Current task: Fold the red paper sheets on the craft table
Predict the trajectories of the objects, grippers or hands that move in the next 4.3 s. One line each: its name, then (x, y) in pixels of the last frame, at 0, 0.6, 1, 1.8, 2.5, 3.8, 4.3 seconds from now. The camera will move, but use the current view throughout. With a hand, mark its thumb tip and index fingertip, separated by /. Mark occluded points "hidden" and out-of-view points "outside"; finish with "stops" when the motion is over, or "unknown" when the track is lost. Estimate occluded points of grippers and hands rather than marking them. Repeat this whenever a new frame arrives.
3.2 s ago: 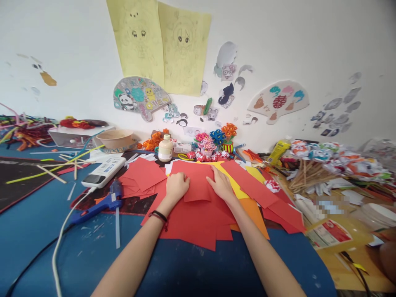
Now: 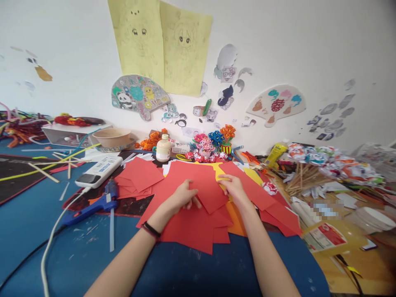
narrow red paper strip: hidden hidden hidden (208, 176) (205, 173) (181, 162) hidden
left hand: (197, 191)/(195, 182) (200, 197)/(193, 191) (201, 184)/(188, 191) (197, 179)/(194, 179) (190, 179)/(190, 184) (173, 165)/(170, 172) (185, 177)/(186, 175)
right hand: (218, 180)/(218, 177) (217, 180)/(216, 177) (218, 173)/(214, 177) (209, 182)/(208, 172) (211, 180)/(215, 184) (213, 178)/(210, 180) (219, 183)/(215, 179)

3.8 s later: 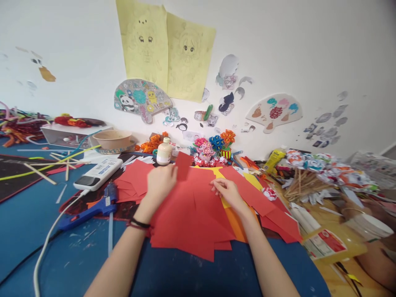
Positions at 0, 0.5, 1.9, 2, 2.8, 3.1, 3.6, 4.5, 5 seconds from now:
red paper square: (209, 207) (209, 207) (198, 175) (199, 174) (207, 181) (201, 180) stops
left hand: (175, 168)/(171, 175) (186, 181)/(187, 179) (192, 173)/(191, 176) (190, 173)/(192, 171) (205, 185)/(201, 166) (194, 175)/(193, 177) (193, 174)/(191, 179) (193, 174)/(191, 177) (203, 183)/(196, 179)

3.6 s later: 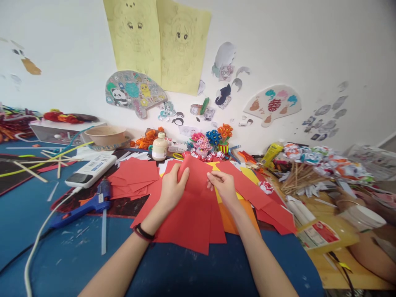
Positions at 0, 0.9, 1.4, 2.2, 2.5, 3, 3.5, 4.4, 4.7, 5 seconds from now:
left hand: (187, 169)/(185, 175) (187, 169)/(185, 172) (198, 178)/(191, 174) stops
right hand: (208, 174)/(207, 179) (208, 174)/(206, 183) (210, 173)/(209, 182) (211, 172)/(211, 181) (211, 172)/(212, 181) (211, 172)/(212, 181) (210, 173)/(211, 182) (201, 185)/(202, 190) stops

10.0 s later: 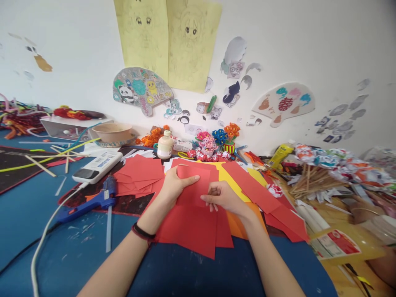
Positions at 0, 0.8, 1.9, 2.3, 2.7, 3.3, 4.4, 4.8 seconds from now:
red paper square: (193, 186) (193, 185) (200, 176) (196, 178) (196, 180) (197, 182) (198, 184) (202, 186)
left hand: (202, 176)/(193, 172) (201, 176)/(191, 174) (205, 168)/(194, 167) (202, 169)/(192, 170) (203, 172)/(192, 172) (204, 172)/(192, 173) (206, 175)/(193, 175) (208, 180)/(197, 181)
right hand: (202, 198)/(208, 201) (201, 198)/(207, 201) (203, 195)/(212, 198) (202, 193)/(210, 198) (202, 196)/(210, 201) (207, 196)/(211, 201) (204, 188)/(215, 199) (208, 186)/(219, 195)

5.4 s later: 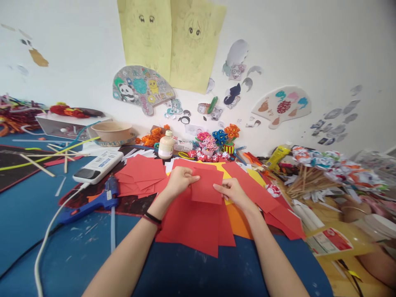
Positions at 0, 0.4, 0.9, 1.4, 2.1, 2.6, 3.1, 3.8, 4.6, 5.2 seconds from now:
red paper square: (207, 186) (206, 185) (206, 185) (208, 182) (210, 179) (211, 177) (214, 175) (215, 198) (217, 211) (225, 204)
left hand: (203, 177)/(184, 180) (198, 169)/(191, 181) (197, 164)/(190, 175) (200, 170)/(188, 180) (201, 172)/(187, 181) (202, 173)/(194, 186) (201, 172)/(192, 187) (204, 181)/(195, 191) (211, 186)/(208, 194) (205, 186)/(199, 191)
right hand: (214, 185)/(223, 195) (213, 186)/(222, 196) (213, 187)/(221, 196) (215, 184)/(225, 194) (218, 181)/(226, 191) (220, 178)/(226, 190) (221, 177)/(228, 189) (219, 183)/(219, 185) (215, 189)/(219, 194) (227, 179)/(230, 184)

